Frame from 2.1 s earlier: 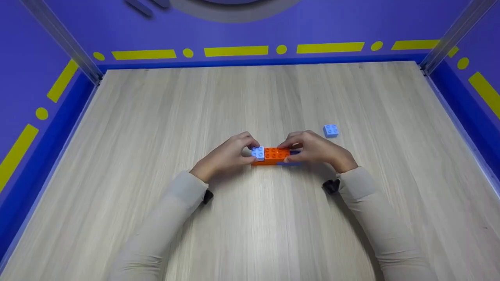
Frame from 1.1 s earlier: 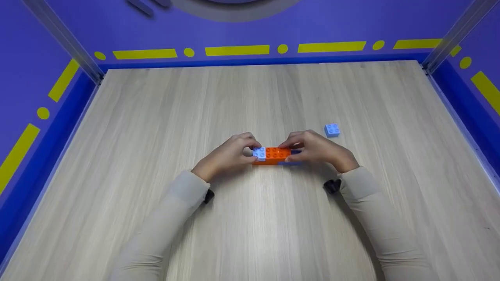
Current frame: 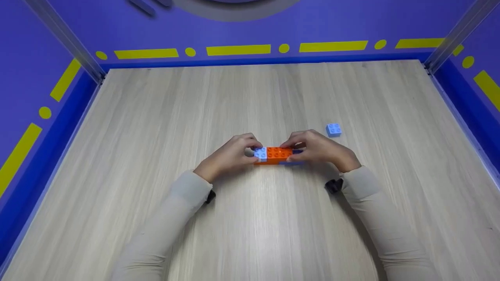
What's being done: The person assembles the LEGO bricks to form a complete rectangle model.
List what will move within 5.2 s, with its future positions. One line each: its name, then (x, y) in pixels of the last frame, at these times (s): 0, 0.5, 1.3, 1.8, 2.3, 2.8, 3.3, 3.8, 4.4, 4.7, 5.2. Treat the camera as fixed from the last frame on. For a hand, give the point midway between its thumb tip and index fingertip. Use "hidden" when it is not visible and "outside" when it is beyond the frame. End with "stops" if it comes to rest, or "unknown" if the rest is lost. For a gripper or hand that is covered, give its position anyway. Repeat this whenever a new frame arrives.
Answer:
right hand: (287, 158) (287, 158) (287, 158) (287, 157) (292, 152) (301, 145) (313, 139) (323, 136) (334, 134) stops

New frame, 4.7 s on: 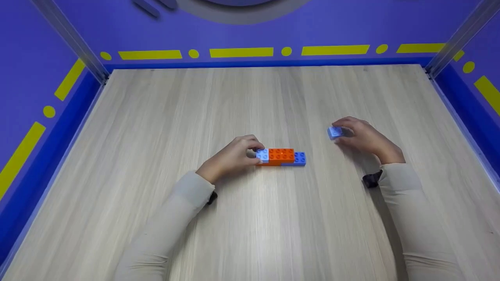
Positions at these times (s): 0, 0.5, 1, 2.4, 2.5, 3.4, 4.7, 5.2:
small light blue LEGO brick: (334, 133) (334, 133) (334, 134) (327, 135) (325, 136) (320, 141) (308, 145) (305, 148)
right hand: (338, 136) (338, 136) (337, 137) (331, 139) (330, 140) (325, 144) (313, 150) (310, 152)

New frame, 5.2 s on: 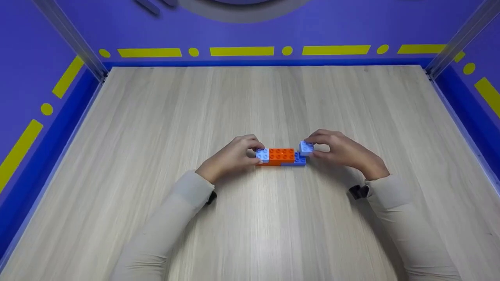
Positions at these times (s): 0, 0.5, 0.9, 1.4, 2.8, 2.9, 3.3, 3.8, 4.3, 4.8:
right hand: (311, 152) (307, 154) (306, 155) (305, 157) (303, 159) stops

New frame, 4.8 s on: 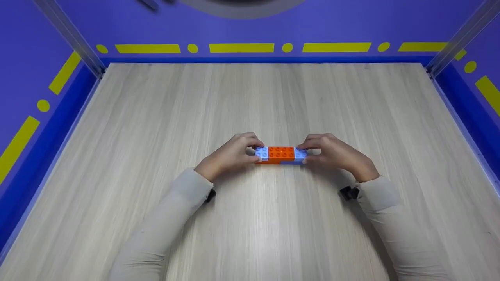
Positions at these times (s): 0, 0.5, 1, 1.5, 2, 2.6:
orange and blue LEGO assembly: (280, 155) (281, 155) (280, 154) (279, 146) (278, 136) (277, 132)
small light blue LEGO brick: (300, 154) (300, 154) (300, 152) (298, 143) (297, 132) (295, 129)
left hand: (265, 157) (266, 157) (265, 157) (264, 147) (263, 136) (262, 131)
right hand: (303, 159) (302, 159) (303, 157) (302, 148) (301, 136) (299, 133)

